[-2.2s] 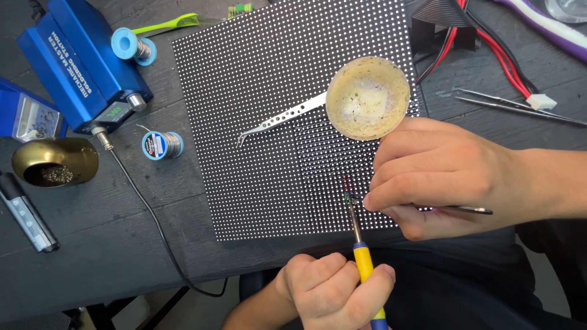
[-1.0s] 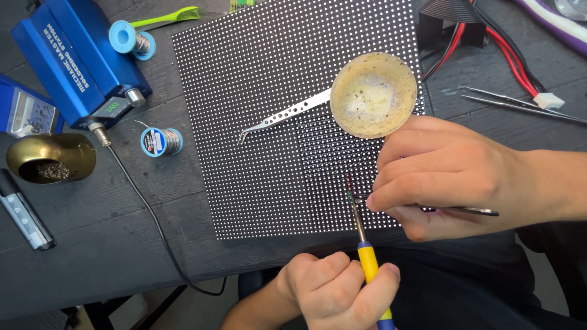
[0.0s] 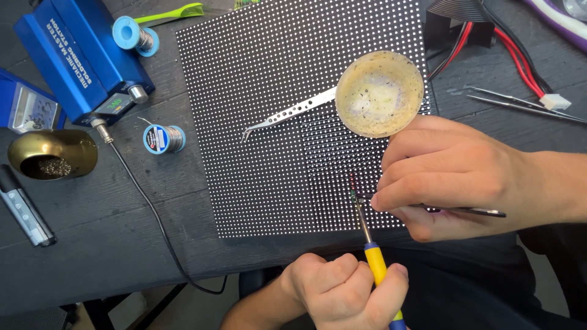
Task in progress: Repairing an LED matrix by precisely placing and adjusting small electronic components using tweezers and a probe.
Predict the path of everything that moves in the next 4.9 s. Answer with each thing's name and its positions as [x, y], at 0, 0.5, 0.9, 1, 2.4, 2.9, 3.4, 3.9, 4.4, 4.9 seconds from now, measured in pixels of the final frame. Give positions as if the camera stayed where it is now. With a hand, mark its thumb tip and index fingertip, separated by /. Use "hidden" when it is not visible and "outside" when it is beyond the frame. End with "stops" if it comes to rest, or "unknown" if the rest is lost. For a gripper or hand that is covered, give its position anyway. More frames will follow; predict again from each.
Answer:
yellow and blue soldering iron: [376, 264] [377, 264] [376, 263] [376, 262] [374, 263] [374, 264] [373, 265] [350, 284] [330, 280] [330, 269]
black tweezers: [450, 209] [451, 209] [450, 210] [449, 210] [449, 210] [449, 211] [447, 211] [439, 212] [419, 212] [405, 215]
left hand: [394, 279]/[397, 270] [374, 287]/[390, 275] [394, 285]/[395, 269] [391, 283]/[395, 267] [390, 281]/[392, 270] [390, 283]/[392, 271] [389, 282]/[391, 270] [350, 285]/[368, 293] [332, 269]/[341, 286] [336, 263]/[345, 275]
right hand: [392, 210]/[379, 205] [394, 210]/[381, 205] [390, 207]/[381, 206] [390, 207]/[381, 206] [387, 208]/[380, 207] [387, 207]/[380, 207] [386, 207]/[376, 208] [382, 213]/[370, 206] [375, 212]/[364, 209] [373, 209]/[357, 209]

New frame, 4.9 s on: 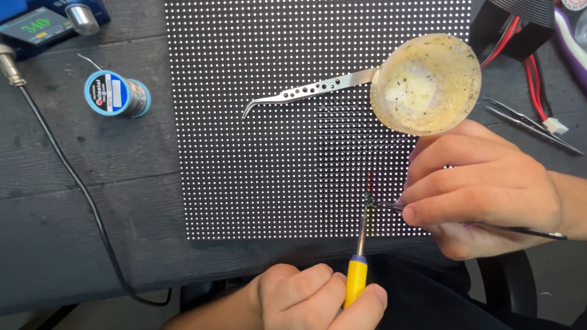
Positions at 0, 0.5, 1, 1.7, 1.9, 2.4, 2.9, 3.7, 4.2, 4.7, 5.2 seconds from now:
left hand: [365, 274]/[375, 289] [366, 274]/[378, 282] [359, 275]/[374, 283] [346, 274]/[369, 282] [349, 272]/[370, 283] [354, 278]/[369, 283] [350, 273]/[371, 284] [341, 279]/[357, 283] [342, 283]/[362, 282] [346, 283]/[366, 282] [354, 280]/[369, 285]

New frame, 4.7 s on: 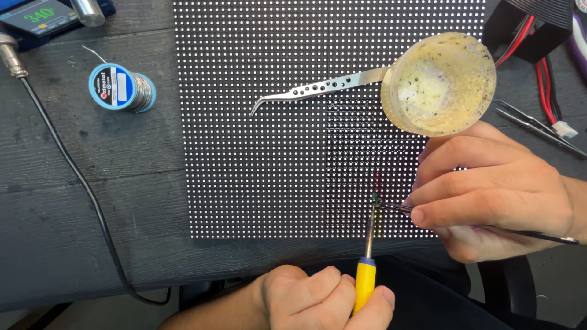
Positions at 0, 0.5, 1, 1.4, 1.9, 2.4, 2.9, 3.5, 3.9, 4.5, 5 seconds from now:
black tweezers: [487, 227] [488, 228] [487, 228] [487, 227] [487, 227] [486, 228] [486, 227] [485, 227] [485, 227] [488, 229] [499, 240]
left hand: [355, 286]/[375, 284] [364, 282]/[379, 287] [364, 295]/[383, 283] [373, 282]/[386, 286] [374, 279]/[383, 285] [347, 281]/[369, 290] [363, 280]/[378, 284] [366, 280]/[377, 286] [362, 278]/[375, 285] [367, 281]/[377, 287] [374, 301]/[388, 304]
right hand: [437, 213]/[418, 215] [436, 212]/[421, 216] [438, 214]/[419, 216] [440, 217]/[421, 216] [440, 217]/[421, 216] [438, 217]/[420, 216] [439, 219]/[418, 216] [437, 215]/[418, 214] [436, 213]/[417, 215] [441, 226]/[420, 218] [443, 236]/[432, 234]

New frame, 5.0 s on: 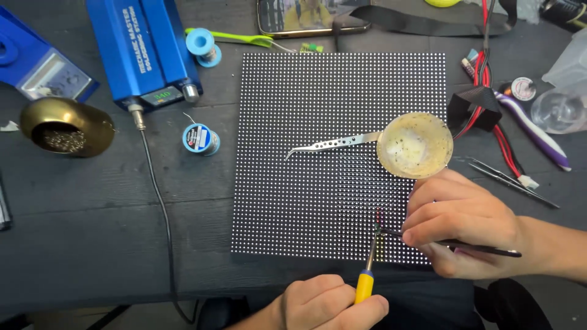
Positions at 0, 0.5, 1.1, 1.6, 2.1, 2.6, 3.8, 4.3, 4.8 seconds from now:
yellow and blue soldering iron: [364, 289] [367, 291] [359, 286] [481, 305] outside outside [496, 254] [474, 270] [470, 270]
black tweezers: [454, 244] [455, 244] [466, 246] [403, 225] [348, 206] [300, 190] hidden hidden hidden
blue solder spool with label: [201, 139] [201, 139] [201, 139] [201, 139] [201, 139] [201, 139] [340, 182] [344, 219] [335, 226]
left hand: [370, 295]/[381, 299] [370, 299]/[384, 303] outside/[342, 329] outside outside [270, 233]/[278, 230] [378, 191]/[377, 195] [379, 218]/[376, 222] [363, 223]/[357, 231]
right hand: [417, 243]/[410, 242] [421, 246]/[415, 243] [437, 257]/[445, 242] [434, 328]/[466, 293] outside outside outside/[531, 314] outside/[516, 320] outside/[508, 322]

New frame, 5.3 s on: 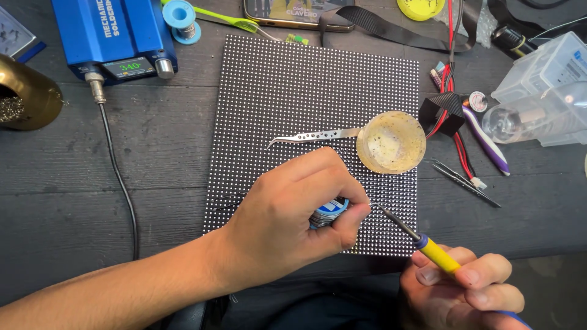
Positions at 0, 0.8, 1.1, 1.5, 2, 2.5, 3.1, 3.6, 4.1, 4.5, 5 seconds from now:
yellow and blue soldering iron: [440, 258] [440, 258] [439, 258] [445, 247] [437, 275] [399, 300] [386, 302] [380, 308] [367, 325] outside [363, 328]
black tweezers: hidden hidden hidden hidden [278, 187] [278, 187] [273, 193] [312, 175] [319, 204] [333, 216] [331, 216]
blue solder spool with label: [328, 212] [327, 212] [327, 212] [302, 170] [284, 147] [271, 130] stops
left hand: [363, 206]/[356, 210] [362, 203]/[354, 210] [363, 203]/[355, 210] [329, 163]/[320, 164] [276, 115]/[299, 95] [286, 191]/[276, 157] [282, 206]/[283, 182] [328, 171]/[327, 170] [348, 202]/[360, 187] [364, 211]/[371, 198] [361, 209]/[369, 202]
right hand: [500, 314]/[472, 299] [511, 327]/[472, 302] [513, 328]/[472, 302] outside/[478, 304] outside [408, 285]/[421, 295] [389, 328]/[388, 322] outside [383, 312]/outside outside [337, 326]/[334, 321]

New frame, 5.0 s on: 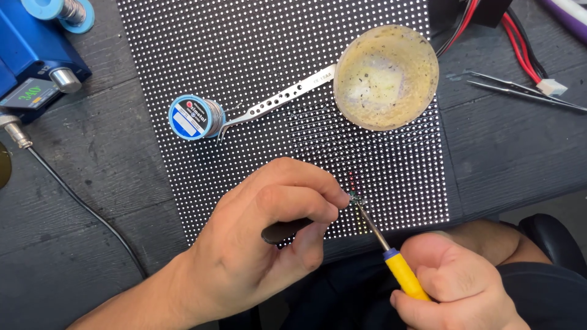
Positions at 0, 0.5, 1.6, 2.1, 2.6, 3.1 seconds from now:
yellow and blue soldering iron: [407, 277] [412, 279] [411, 276] [405, 262] [415, 288] [422, 295]
left hand: [321, 221]/[325, 216] [327, 222]/[327, 222] [324, 221]/[327, 222] [320, 226]/[328, 189] [231, 67]/[214, 16] outside
right hand: [378, 278]/[374, 274] [425, 307]/[425, 303] [420, 322]/[427, 325] [418, 265]/[411, 280] outside outside

